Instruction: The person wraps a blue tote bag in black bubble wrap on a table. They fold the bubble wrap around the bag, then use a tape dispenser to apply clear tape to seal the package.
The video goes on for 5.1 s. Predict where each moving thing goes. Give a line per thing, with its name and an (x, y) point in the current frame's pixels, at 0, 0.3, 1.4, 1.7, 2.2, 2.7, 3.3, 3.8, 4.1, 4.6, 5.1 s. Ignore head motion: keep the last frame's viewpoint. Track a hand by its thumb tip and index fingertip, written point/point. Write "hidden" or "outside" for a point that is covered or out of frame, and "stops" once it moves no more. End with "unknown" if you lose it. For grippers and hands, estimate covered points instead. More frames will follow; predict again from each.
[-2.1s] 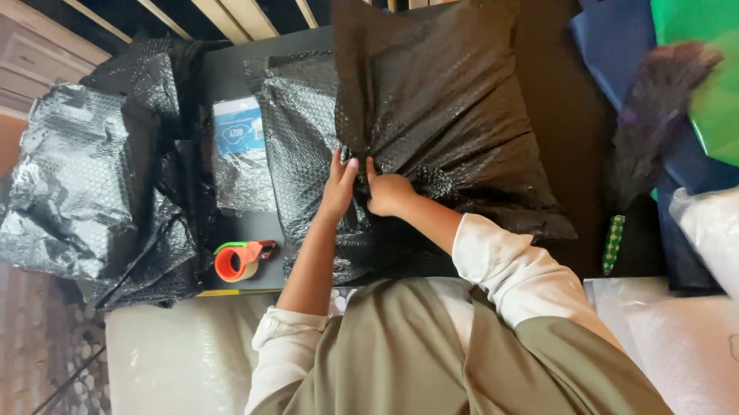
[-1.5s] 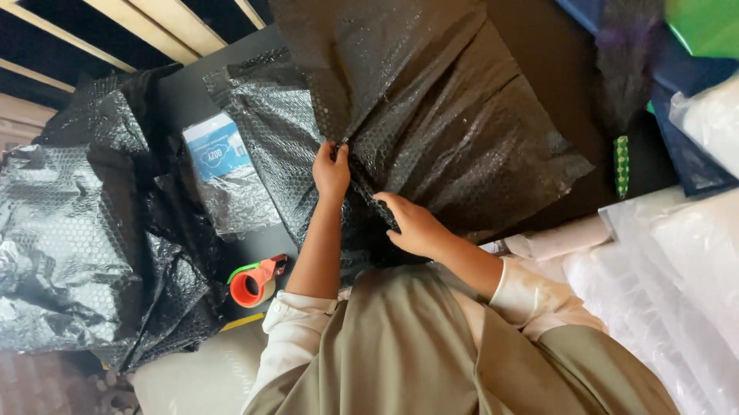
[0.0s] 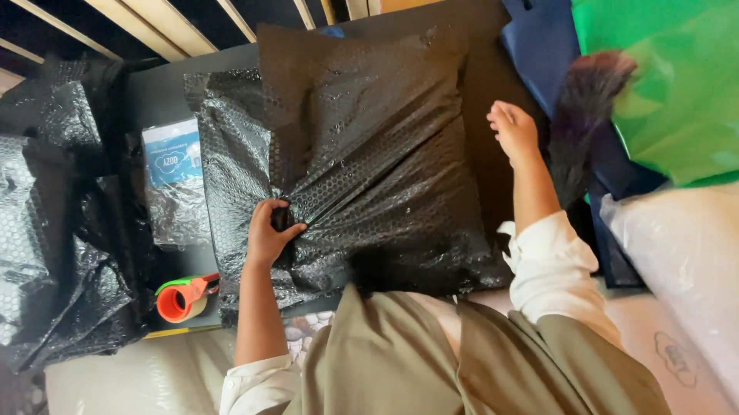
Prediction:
black bubble wrap sheet: (352, 167) (343, 165) (343, 152) (339, 154) (344, 172) (331, 191) (336, 188) (345, 183) (342, 186) (345, 189) (351, 191)
left hand: (306, 227)/(285, 206) (303, 227)/(282, 203) (289, 205)/(277, 208) (287, 201)/(277, 209) (256, 195)/(264, 178) (272, 238)/(267, 194) (284, 226)/(281, 185) (284, 183)/(290, 159) (279, 135)/(276, 131) (257, 133)/(264, 136) (263, 136)/(252, 131)
right hand: (491, 107)/(493, 105) (456, 48)/(460, 52) (390, 62)/(388, 34) (361, 258)/(341, 220) (291, 273)/(305, 224) (296, 253)/(302, 243) (289, 268)/(291, 251) (290, 274)/(287, 246) (289, 286)/(285, 246) (299, 268)/(288, 245) (289, 275)/(284, 252)

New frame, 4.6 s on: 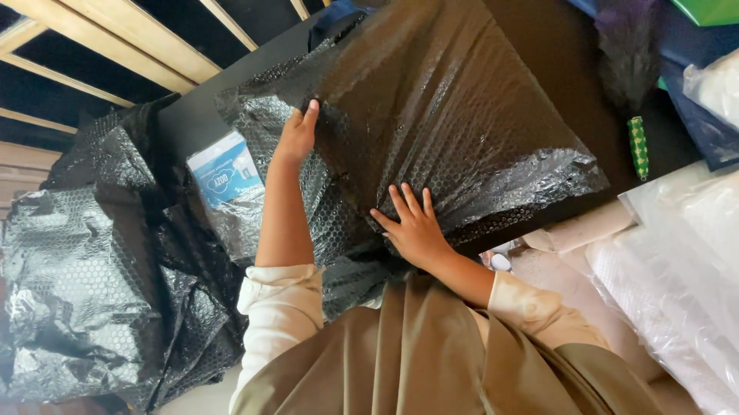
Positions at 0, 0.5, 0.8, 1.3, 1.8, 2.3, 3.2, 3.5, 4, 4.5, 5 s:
black bubble wrap sheet: (410, 138) (413, 142) (413, 142) (413, 143) (411, 141) (399, 141) (389, 129) (392, 134) (395, 150) (398, 144) (400, 140)
orange and green tape dispenser: (268, 304) (268, 304) (268, 304) (268, 304) (268, 304) (268, 304) (268, 304) (268, 304) (268, 304) (280, 294) (253, 302)
left hand: (309, 106)/(312, 113) (309, 116)/(293, 119) (312, 127)/(278, 103) (368, 153)/(353, 122) (390, 207)/(374, 152) (382, 219)/(376, 167) (394, 248)/(380, 249) (384, 237)/(378, 240) (375, 247)/(372, 250) (297, 313)/(253, 286) (280, 314)/(226, 304)
right hand: (385, 232)/(370, 210) (380, 237)/(370, 216) (380, 247)/(369, 214) (380, 250)/(370, 212) (401, 232)/(395, 201) (535, 162)/(541, 147) (430, 221)/(414, 202) (428, 225)/(414, 204) (421, 229)/(412, 207) (411, 222)/(414, 205) (410, 220)/(414, 202)

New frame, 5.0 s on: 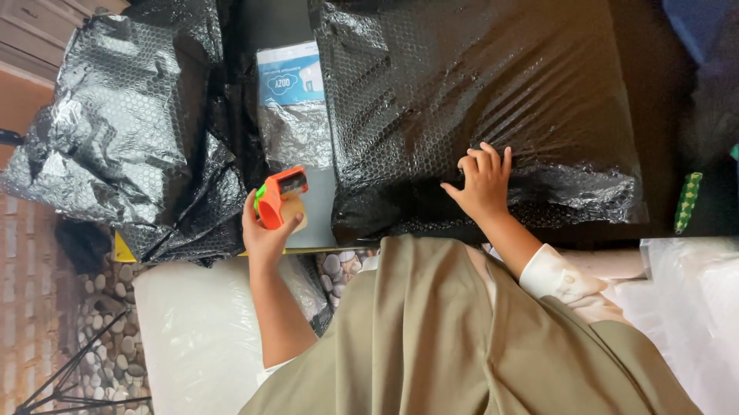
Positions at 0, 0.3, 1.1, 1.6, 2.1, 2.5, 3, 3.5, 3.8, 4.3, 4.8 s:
orange and green tape dispenser: (279, 199) (335, 193) (435, 200) (434, 200) (439, 206) (450, 215) (438, 226) (430, 228) (438, 220) (433, 221) (440, 224)
strip of clear tape: hidden hidden hidden hidden hidden (503, 182) (497, 180) (450, 224) (460, 208) (476, 186) (485, 184)
left hand: (300, 219)/(254, 191) (347, 212)/(310, 179) (443, 224)/(437, 206) (431, 215)/(429, 215) (427, 216)/(424, 229) (444, 250)/(432, 228) (422, 250)/(424, 224) (417, 242)/(423, 229) (421, 239)/(416, 220) (415, 246)/(415, 219) (424, 241)/(423, 233)
right hand: (448, 185)/(463, 168) (449, 188)/(465, 162) (449, 177)/(454, 179) (453, 187)/(458, 193) (455, 204)/(463, 208) (525, 172)/(542, 181) (523, 153)/(548, 163) (453, 227)/(475, 237) (379, 293)/(385, 295) (482, 176)/(508, 181) (503, 154)/(526, 160)

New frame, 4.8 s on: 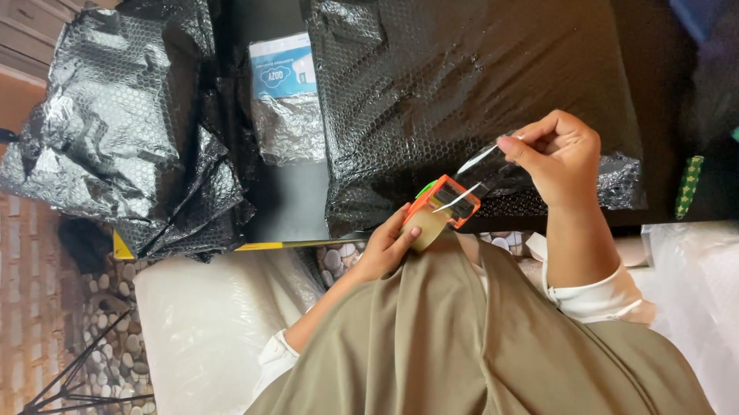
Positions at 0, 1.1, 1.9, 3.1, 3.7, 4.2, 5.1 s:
black bubble wrap sheet: (471, 95) (471, 95) (471, 95) (473, 79) (470, 85) (478, 92) (482, 88)
orange and green tape dispenser: (438, 211) (305, 225) (294, 187) stops
strip of clear tape: (483, 168) (368, 191) (487, 158) (439, 66) (394, 90) (395, 78) (477, 16)
left hand: (422, 228)/(421, 220) (309, 259)/(311, 246) (308, 205)/(296, 201) (405, 119)/(393, 122) (404, 120)/(394, 121) (404, 125)/(398, 104) (387, 116)/(379, 92)
right hand: (500, 136)/(524, 142) (385, 170)/(397, 175) (514, 172)/(523, 167) (458, 70)/(464, 67) (406, 87)/(411, 86) (409, 92)/(420, 88) (401, 92)/(402, 74)

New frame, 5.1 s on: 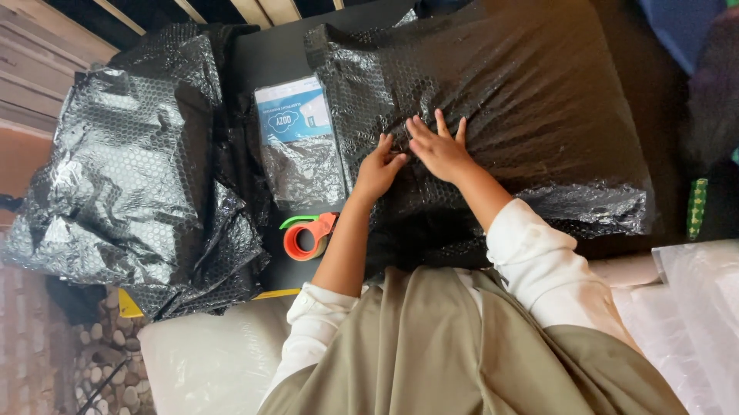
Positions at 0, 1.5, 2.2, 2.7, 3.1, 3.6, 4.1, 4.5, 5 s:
black bubble wrap sheet: (483, 121) (484, 127) (511, 104) stops
orange and green tape dispenser: (307, 235) (310, 242) (411, 273) (424, 277) (372, 309) (321, 343) (307, 347) (308, 315) (310, 317)
strip of clear tape: hidden hidden hidden hidden hidden hidden (292, 326) (295, 269) (314, 264)
left hand: (399, 160)/(389, 136) (330, 252)/(283, 235) (430, 283)/(384, 274) (444, 286)/(391, 276) (394, 326)/(384, 321) (324, 361)/(329, 359) (321, 374)/(313, 366) (322, 340)/(322, 343) (333, 345)/(329, 347)
right hand: (415, 140)/(413, 120) (407, 190)/(390, 188) (441, 207)/(428, 176) (428, 257)/(431, 255) (370, 277)/(377, 278) (293, 351)/(301, 349) (287, 298)/(295, 299) (285, 245)/(291, 241) (299, 254)/(304, 250)

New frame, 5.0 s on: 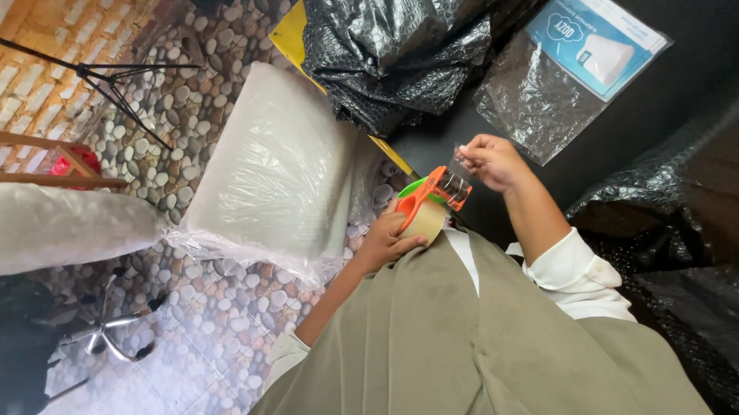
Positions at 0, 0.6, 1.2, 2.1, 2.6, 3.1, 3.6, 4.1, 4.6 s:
orange and green tape dispenser: (426, 204) (360, 219) (321, 246) (371, 213) (392, 204) (401, 211) (408, 216) (395, 222) (359, 230)
strip of clear tape: (460, 171) (405, 183) (392, 157) hidden hidden hidden hidden hidden (385, 158)
strip of clear tape: hidden hidden hidden hidden hidden hidden (446, 179) (431, 203) (411, 193)
left hand: (421, 240)/(413, 237) (367, 253)/(362, 246) (325, 275)/(312, 253) (374, 238)/(372, 231) (396, 224)/(386, 230) (403, 233)/(393, 236) (400, 241)/(392, 242) (389, 249)/(377, 251) (351, 263)/(342, 268)
right hand: (459, 150)/(466, 153) (411, 165)/(416, 164) (398, 146)/(406, 147) (388, 190)/(390, 183) (414, 188)/(419, 189) (432, 198)/(437, 196) (462, 161)/(469, 160) (425, 186)/(427, 186) (414, 192)/(418, 188)

